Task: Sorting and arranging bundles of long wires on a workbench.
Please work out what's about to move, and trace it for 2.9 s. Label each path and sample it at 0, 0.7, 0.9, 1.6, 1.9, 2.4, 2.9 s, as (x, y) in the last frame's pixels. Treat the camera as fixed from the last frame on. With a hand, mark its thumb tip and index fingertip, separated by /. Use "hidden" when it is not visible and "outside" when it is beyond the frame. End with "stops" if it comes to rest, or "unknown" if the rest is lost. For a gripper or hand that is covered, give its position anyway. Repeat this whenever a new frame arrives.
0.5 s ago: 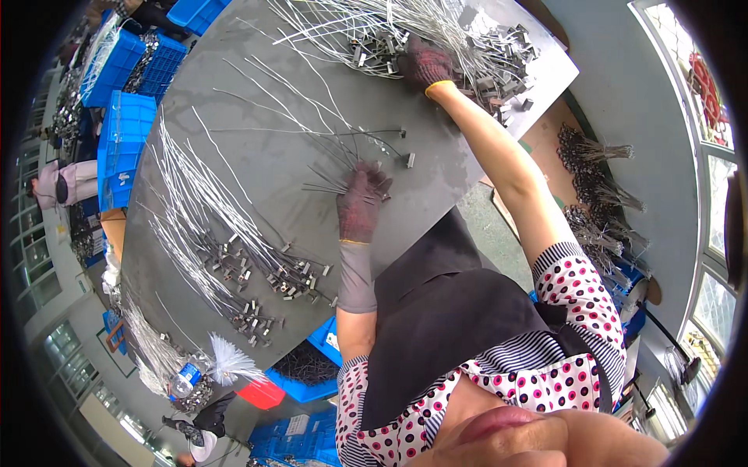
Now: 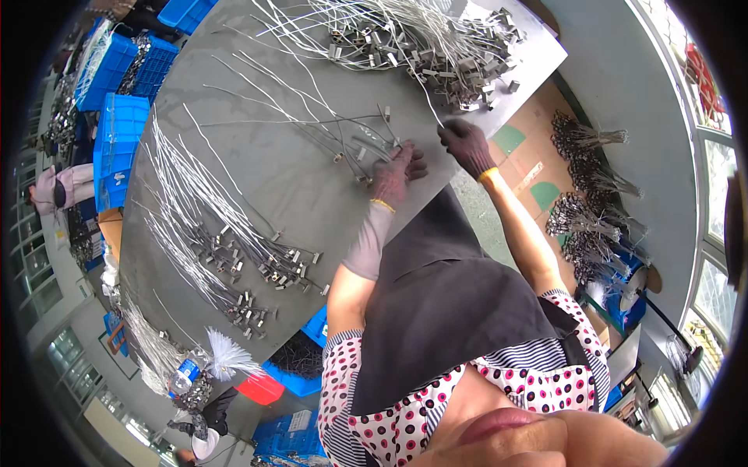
long white wire with connector: (428, 99) (460, 176) (461, 175) (399, 106) (371, 80) (325, 102) (319, 87)
bunch of short black sleeves: (379, 148) (366, 124) (363, 127) (396, 157) (393, 133) (384, 143) (386, 121)
left hand: (407, 146)/(413, 146) (397, 105)/(401, 102) (391, 104)/(396, 102) (423, 148)/(429, 147) (414, 146)/(412, 133) (393, 158)/(384, 153) (388, 153)/(383, 158)
right hand: (441, 130)/(443, 128) (515, 261)/(516, 270) (521, 254)/(523, 263) (439, 152)/(435, 137) (406, 141)/(393, 116) (387, 179)/(375, 155) (384, 134)/(388, 140)

